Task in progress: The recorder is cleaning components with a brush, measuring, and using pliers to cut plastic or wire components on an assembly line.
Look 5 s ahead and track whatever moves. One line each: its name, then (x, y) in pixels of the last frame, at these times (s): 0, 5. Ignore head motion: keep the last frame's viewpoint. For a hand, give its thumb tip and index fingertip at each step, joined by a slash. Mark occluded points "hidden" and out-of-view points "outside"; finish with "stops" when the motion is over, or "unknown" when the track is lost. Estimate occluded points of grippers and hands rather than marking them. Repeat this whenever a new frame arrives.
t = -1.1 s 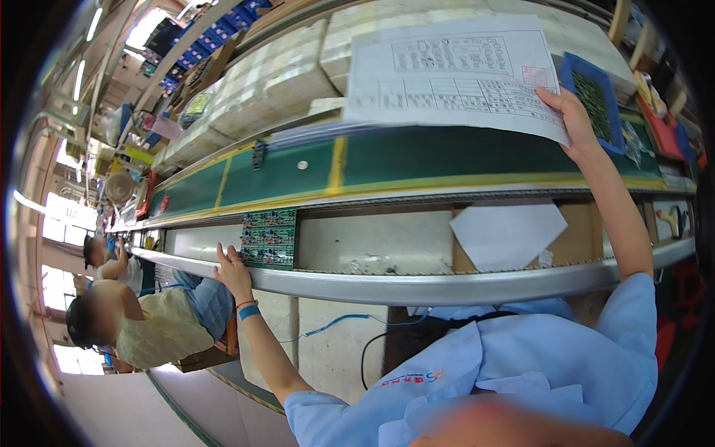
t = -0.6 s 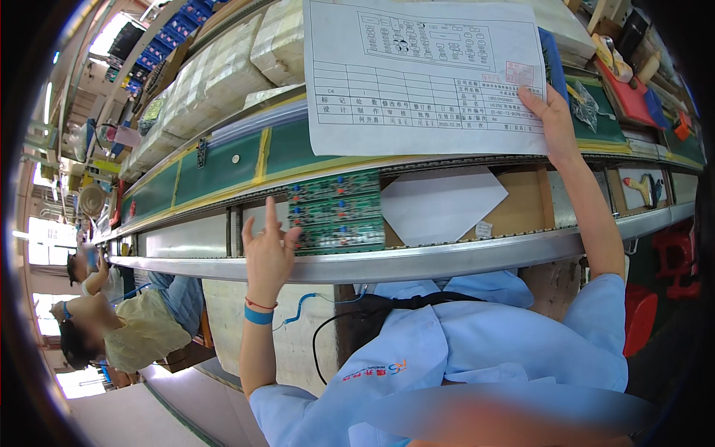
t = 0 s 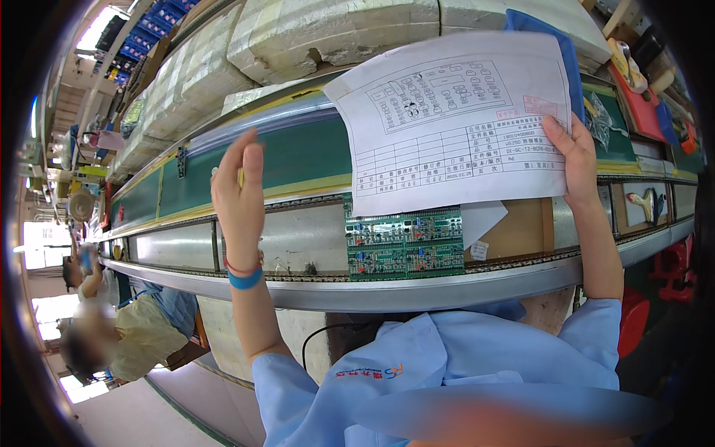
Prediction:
printed paper sheet: (456, 123) (215, 120)
left hand: (270, 150)/(257, 136) (210, 134)/(227, 124)

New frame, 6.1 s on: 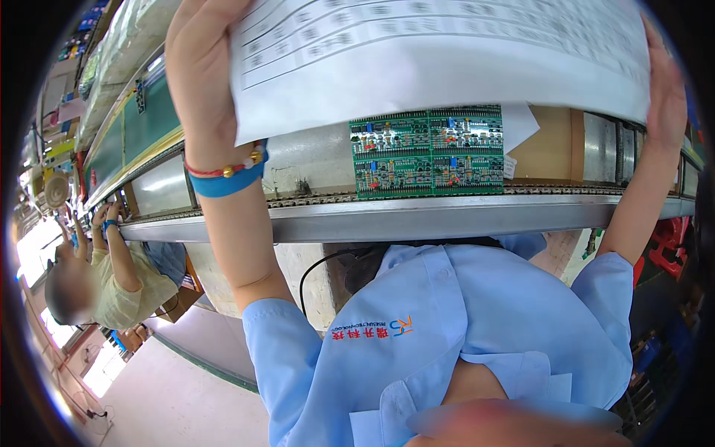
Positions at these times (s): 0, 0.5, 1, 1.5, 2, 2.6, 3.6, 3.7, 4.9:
printed paper sheet: (441, 61) (671, 145) (601, 168) (568, 148) stops
clear plastic chip tube: hidden hidden outside outside (289, 4) outside (375, 25) (375, 25) (337, 23)
small white tube plug: hidden hidden hidden hidden hidden hidden (536, 95) (537, 96) (490, 10)
row of black IC chips: hidden hidden hidden hidden hidden hidden (410, 48) (411, 48) (370, 23)
left hand: outside outside (261, 4)/outside (322, 1)/outside (334, 8)/outside outside (407, 64)/(417, 22) (408, 66)/(419, 23) (371, 33)/(399, 3)

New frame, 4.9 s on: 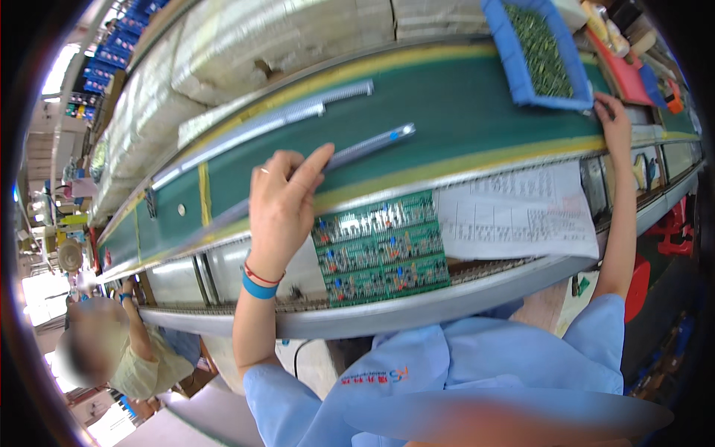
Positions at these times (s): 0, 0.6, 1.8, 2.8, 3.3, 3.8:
clear plastic chip tube: (285, 187) (286, 179) (281, 163) (283, 212) (290, 215) (289, 215)
small white tube plug: (410, 127) (431, 121) (450, 110) (416, 123) (418, 118) (417, 116)
row of black IC chips: (313, 173) (287, 178) (291, 159) (355, 161) (361, 159) (363, 157)
left hand: (317, 179)/(330, 151) (357, 155)/(368, 134) (381, 142)/(389, 128) (349, 171)/(356, 149) stops
right hand: (600, 103)/(600, 94) (596, 52)/(596, 41) outside (471, 149)/(456, 107) (473, 148)/(461, 102) (469, 149)/(473, 142)

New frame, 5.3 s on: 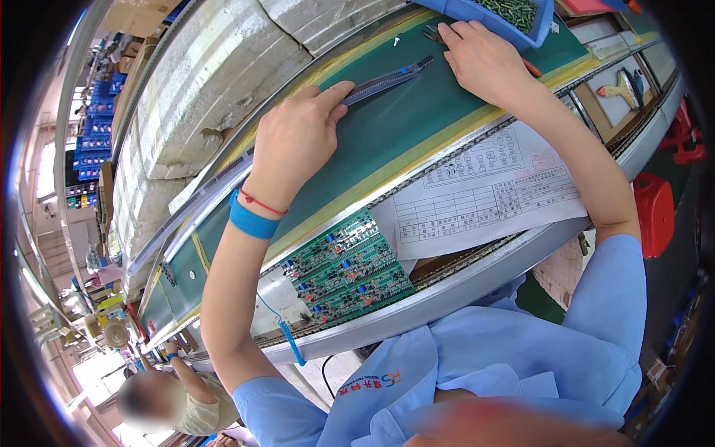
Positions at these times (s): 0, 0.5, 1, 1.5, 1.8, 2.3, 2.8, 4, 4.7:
clear plastic chip tube: (257, 154) (242, 158) (233, 163) (231, 164) (225, 153) (256, 163) (268, 170) (253, 173) (237, 176)
row of black IC chips: (352, 96) (344, 103) (343, 103) (350, 104) (350, 95) (338, 112) (329, 121) (341, 118) (315, 133)
left hand: (339, 108)/(350, 87) (325, 116)/(335, 96) (321, 118)/(332, 97) (328, 116)/(338, 94) (321, 110)/(333, 88) (318, 133)/(334, 103) (315, 141)/(320, 119) (325, 135)/(338, 106) (301, 151)/(295, 125)
right hand: (453, 51)/(445, 24) (454, 51)/(448, 28) (455, 56)/(454, 31) (453, 57)/(453, 32) (455, 57)/(453, 32) (454, 55)/(453, 30) (454, 57)/(453, 31) (416, 81)/(415, 76) (406, 99)/(402, 86)

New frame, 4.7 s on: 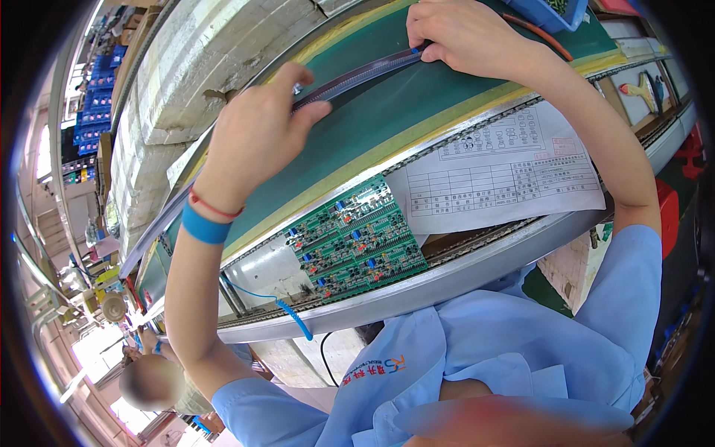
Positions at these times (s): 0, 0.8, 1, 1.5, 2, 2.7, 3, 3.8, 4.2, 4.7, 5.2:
clear plastic chip tube: (240, 134) (232, 161) (229, 160) (215, 172) (206, 184) (194, 203) (189, 210) (180, 228) (180, 236) (178, 240) (170, 246)
row of black IC chips: (330, 89) (313, 96) (313, 95) (313, 94) (324, 92) (331, 100) (330, 104) (342, 102) (341, 105) (335, 107) (320, 120)
left hand: (314, 108)/(308, 80) (208, 193)/(210, 161) (201, 195)/(204, 162) (187, 208)/(190, 178) (177, 220)/(177, 193) (166, 240)/(166, 217) (163, 247)/(162, 224) (155, 265)/(152, 246) (154, 272)/(152, 256) (151, 275)/(150, 260) (144, 281)/(143, 267)
right hand: (431, 62)/(427, 48) (517, 49)/(504, 19) (531, 57)/(518, 27) (530, 69)/(523, 43) (529, 76)/(522, 49) (510, 68)/(498, 39) (502, 62)/(489, 33) (478, 53)/(465, 26) (456, 49)/(438, 23) (448, 40)/(428, 16) (446, 37)/(424, 14)

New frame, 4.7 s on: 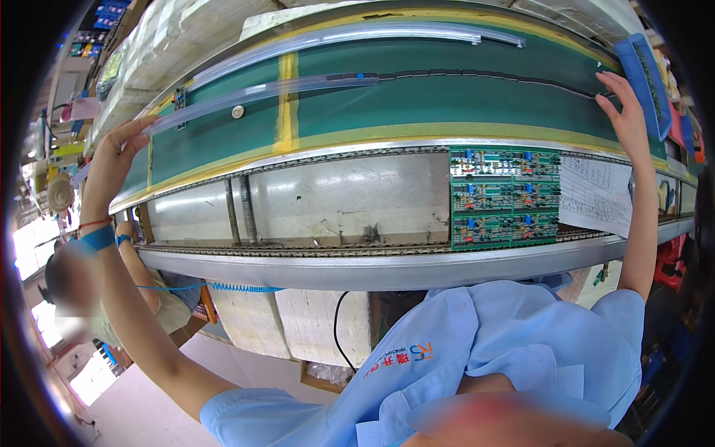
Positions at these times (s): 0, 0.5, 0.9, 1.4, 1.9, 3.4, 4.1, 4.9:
clear plastic chip tube: (212, 107) (186, 115) (174, 118) (101, 175) (281, 340) hidden hidden hidden
clear plastic chip tube: (330, 39) (330, 39) (330, 39) (330, 39) hidden outside (364, 116) (398, 161)
orange-handled cutting pliers: (623, 101) (623, 101) (623, 101) (623, 101) (623, 101) (623, 101) (634, 123) (597, 150)
left hand: (144, 140)/(154, 118) (124, 150)/(133, 128) (116, 154)/(124, 132) (124, 283)/(118, 271) (293, 362)/(293, 361) unknown
right hand: (602, 97)/(600, 75) (599, 93)/(596, 71) (598, 91)/(595, 69) (575, 56)/(568, 35) (477, 22)/(473, 8) (659, 122)/(655, 107) (635, 141)/(643, 135) (594, 187)/(608, 140)

